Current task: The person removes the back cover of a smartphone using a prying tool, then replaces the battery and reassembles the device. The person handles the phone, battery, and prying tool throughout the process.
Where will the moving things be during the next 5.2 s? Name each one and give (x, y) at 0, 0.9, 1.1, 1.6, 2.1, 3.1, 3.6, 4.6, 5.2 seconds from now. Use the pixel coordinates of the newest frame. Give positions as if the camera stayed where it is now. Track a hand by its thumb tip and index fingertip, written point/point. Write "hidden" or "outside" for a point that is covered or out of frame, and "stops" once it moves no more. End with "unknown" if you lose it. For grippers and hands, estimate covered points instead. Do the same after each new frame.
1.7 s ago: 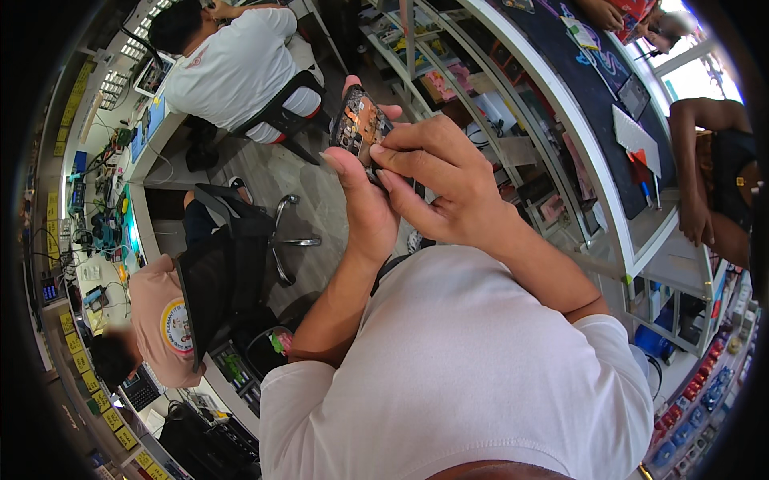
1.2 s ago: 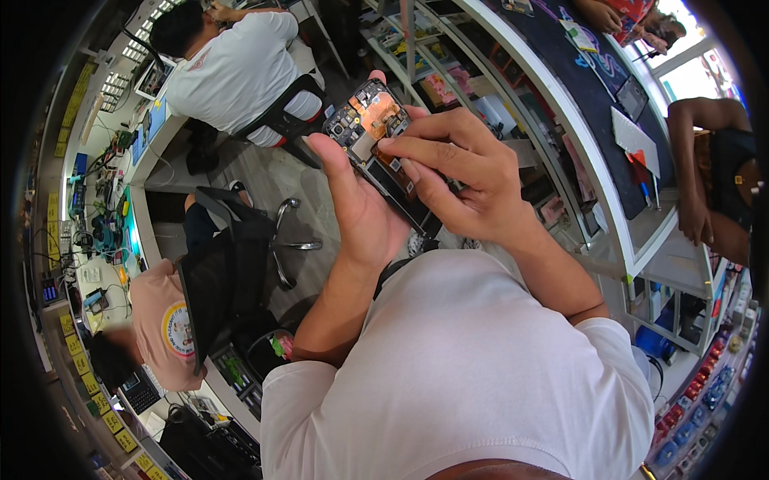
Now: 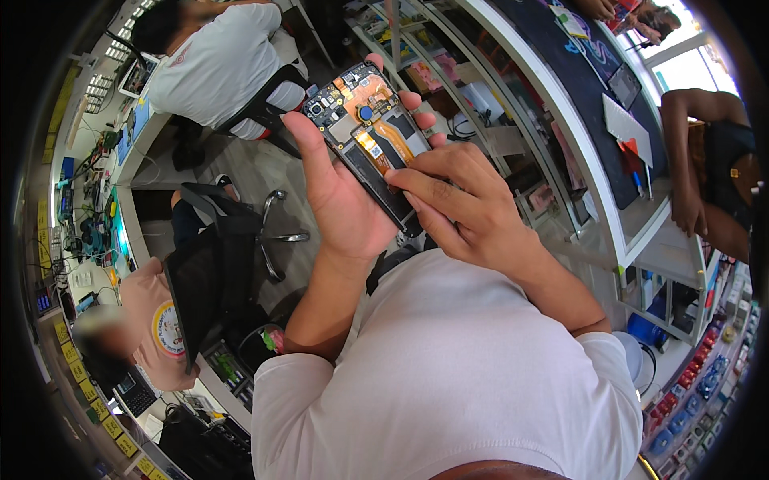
black smartphone with open back: (375, 144) (375, 134) (375, 135) (358, 141) (374, 168) (378, 189) (399, 171) (390, 171) (391, 149)
white battery with yellow edges: (572, 23) (572, 23) (572, 23) (572, 23) (572, 23) (561, 7) (557, 66) (405, 185) (407, 165)
left hand: (274, 127)/(378, 65) (276, 130)/(369, 62) (279, 129)/(367, 65) (293, 129)/(355, 87) (312, 141)/(366, 114) (303, 184)/(351, 128) (304, 155)/(376, 95) (301, 159)/(370, 102) (292, 153)/(366, 79)
right hand: (420, 204)/(399, 178) (409, 180)/(384, 146) (408, 176)/(379, 143) (403, 170)/(379, 146) (564, 161)/(563, 139) (559, 22)/(568, 23) (579, 59)/(568, 48) (415, 158)/(403, 134) (419, 154)/(424, 125)

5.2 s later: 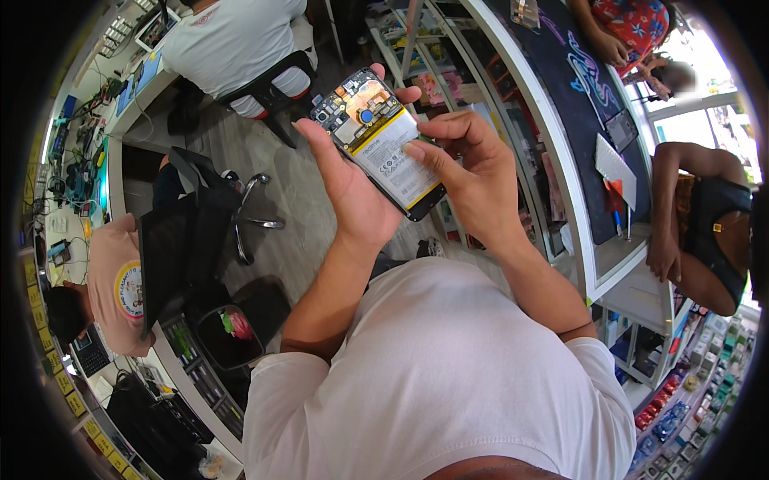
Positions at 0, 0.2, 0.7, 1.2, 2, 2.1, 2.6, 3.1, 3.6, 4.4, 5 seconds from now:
black smartphone with open back: (384, 144) (382, 139) (401, 129) (388, 127) (430, 140) (435, 141) (446, 133) (435, 138) (441, 122) (456, 116) (440, 112)
white battery with yellow edges: (396, 162) (397, 158) (414, 146) (403, 146) (441, 177) (444, 176) (449, 163) (444, 170) (451, 158) (460, 144) (450, 144)
left hand: (290, 129)/(375, 74) (281, 133)/(376, 66) (393, 137)/(401, 111) (385, 141)/(392, 117) (441, 177)/(440, 143) (446, 178)/(440, 141) (454, 175)/(448, 138) (448, 165)/(443, 129) (453, 156)/(448, 125) (468, 156)/(456, 106) (454, 156)/(443, 114)
right hand: (411, 154)/(420, 128) (413, 154)/(427, 135) (430, 137)/(440, 125) (423, 180)/(414, 151) (476, 167)/(473, 129) (479, 166)/(478, 128) (484, 164)/(483, 121) (465, 153)/(458, 111) (495, 146)/(482, 108) (500, 142)/(490, 102) (501, 146)/(479, 104)

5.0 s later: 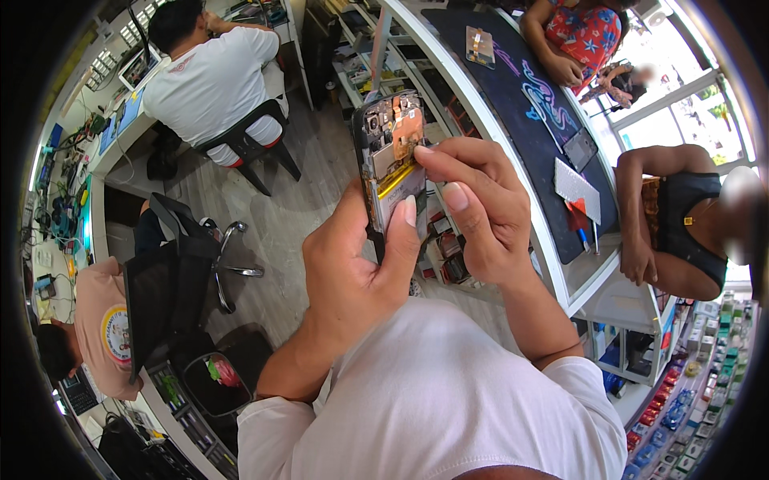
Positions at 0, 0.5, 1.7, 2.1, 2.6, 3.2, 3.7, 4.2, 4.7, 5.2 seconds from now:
black smartphone with open back: (392, 168) (402, 173) (430, 159) (419, 167) (400, 164) (299, 253) (331, 243) (348, 232) (356, 226) (309, 258)
white battery with yellow edges: (400, 198) (408, 205) (434, 192) (426, 200) (407, 190) (315, 275) (341, 267) (356, 259) (365, 253) (322, 271)
left hand: (406, 206)/(395, 169) (416, 211)/(407, 168) (434, 189)/(434, 164) (430, 197)/(424, 164) (419, 202)/(411, 173) (307, 271)/(297, 235) (329, 259)/(317, 222) (351, 248)/(341, 208) (357, 244)/(351, 205) (307, 268)/(298, 243)
right hand: (449, 192)/(426, 157) (457, 193)/(440, 149) (467, 192)/(459, 150) (469, 194)/(455, 155) (452, 188)/(434, 154) (303, 224)/(292, 202) (347, 219)/(341, 217) (368, 212)/(361, 208) (381, 207)/(376, 202) (322, 255)/(316, 245)

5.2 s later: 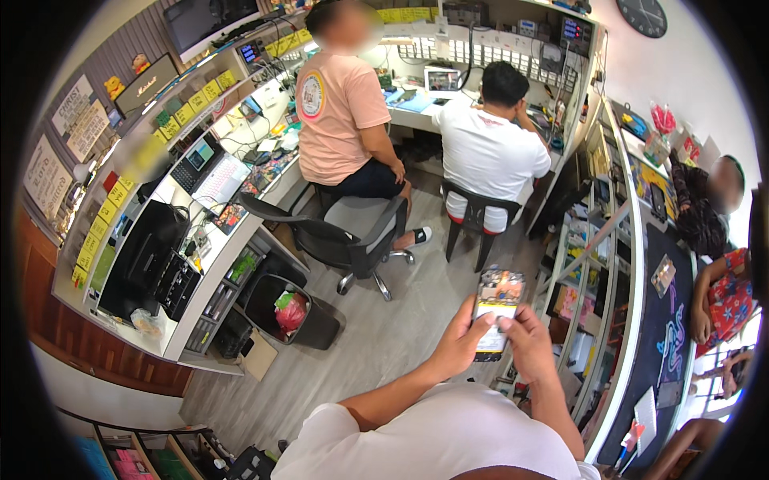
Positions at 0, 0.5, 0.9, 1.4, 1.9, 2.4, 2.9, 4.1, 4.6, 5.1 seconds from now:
black smartphone with open back: (494, 314) (466, 320) (459, 307) (433, 290) (446, 263) (510, 295) (602, 342) (514, 356) (511, 335) (525, 323)
white battery with yellow edges: (491, 328) (467, 331) (461, 318) (435, 300) (444, 274) (504, 304) hidden hidden hidden hidden
left hand: (491, 316)/(496, 301) (460, 292)/(468, 296) (453, 282)/(460, 283) (418, 265)/(432, 269) (434, 265)/(437, 268) (503, 287)/(508, 282) (579, 355)/(591, 344) (524, 374)/(514, 321) (520, 358)/(514, 296) (530, 350)/(529, 286)
right hand: (503, 319)/(501, 312) (471, 323)/(473, 325) (465, 310)/(467, 313) (440, 292)/(442, 295) (451, 276)/(449, 273) (511, 304)/(509, 303) (584, 362)/(603, 360) (531, 377)/(524, 366) (526, 353)/(523, 350) (536, 346)/(534, 343)

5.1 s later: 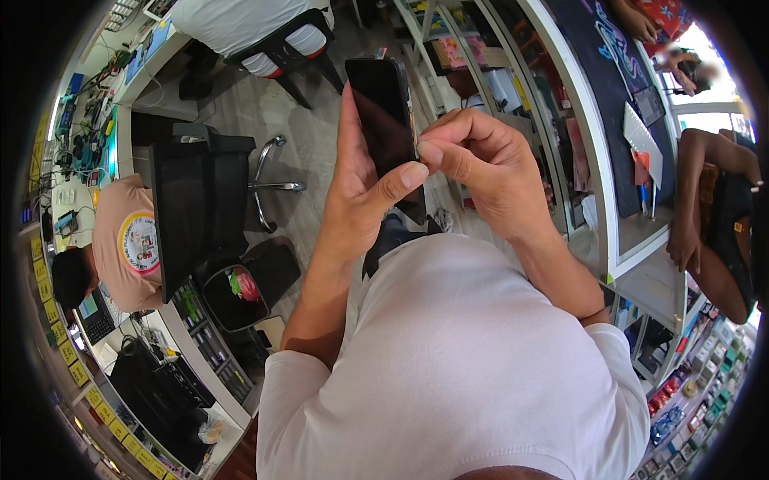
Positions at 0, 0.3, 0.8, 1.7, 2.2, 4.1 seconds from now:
black smartphone with open back: (384, 132) (391, 126) (398, 119) (395, 108) stops
left hand: (422, 166)/(353, 80) (432, 163)/(364, 71) (440, 155)/(365, 64) (440, 144)/(361, 52) (440, 137)/(361, 46) (435, 130)/(356, 56)
right hand: (430, 151)/(424, 146) (435, 147)/(430, 141) (442, 142)/(437, 136) (442, 130)/(437, 125) (443, 122)/(438, 117) (436, 116)/(439, 115)

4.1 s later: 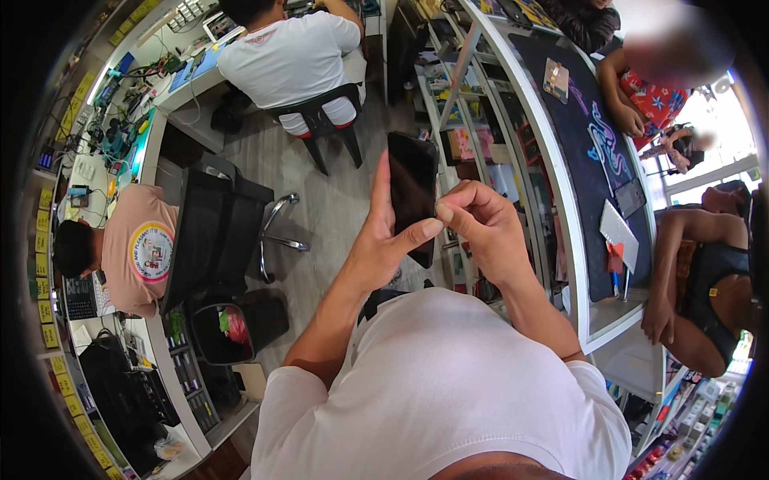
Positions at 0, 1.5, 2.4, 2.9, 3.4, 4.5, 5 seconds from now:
black smartphone with open back: (413, 197) (391, 210) (369, 217) (371, 224) (369, 224) (372, 231) (371, 223)
left hand: (440, 222)/(390, 149) (356, 196)/(406, 191) (327, 197)/(388, 191) (330, 200)/(392, 200) (329, 199)/(389, 199) (331, 203)/(393, 207) (329, 199)/(394, 200)
right hand: (443, 210)/(445, 209) (422, 197)/(407, 198) (406, 140)/(397, 144) (399, 158)/(397, 160) (413, 166)/(399, 157) (411, 177)/(404, 169) (413, 167)/(408, 162)

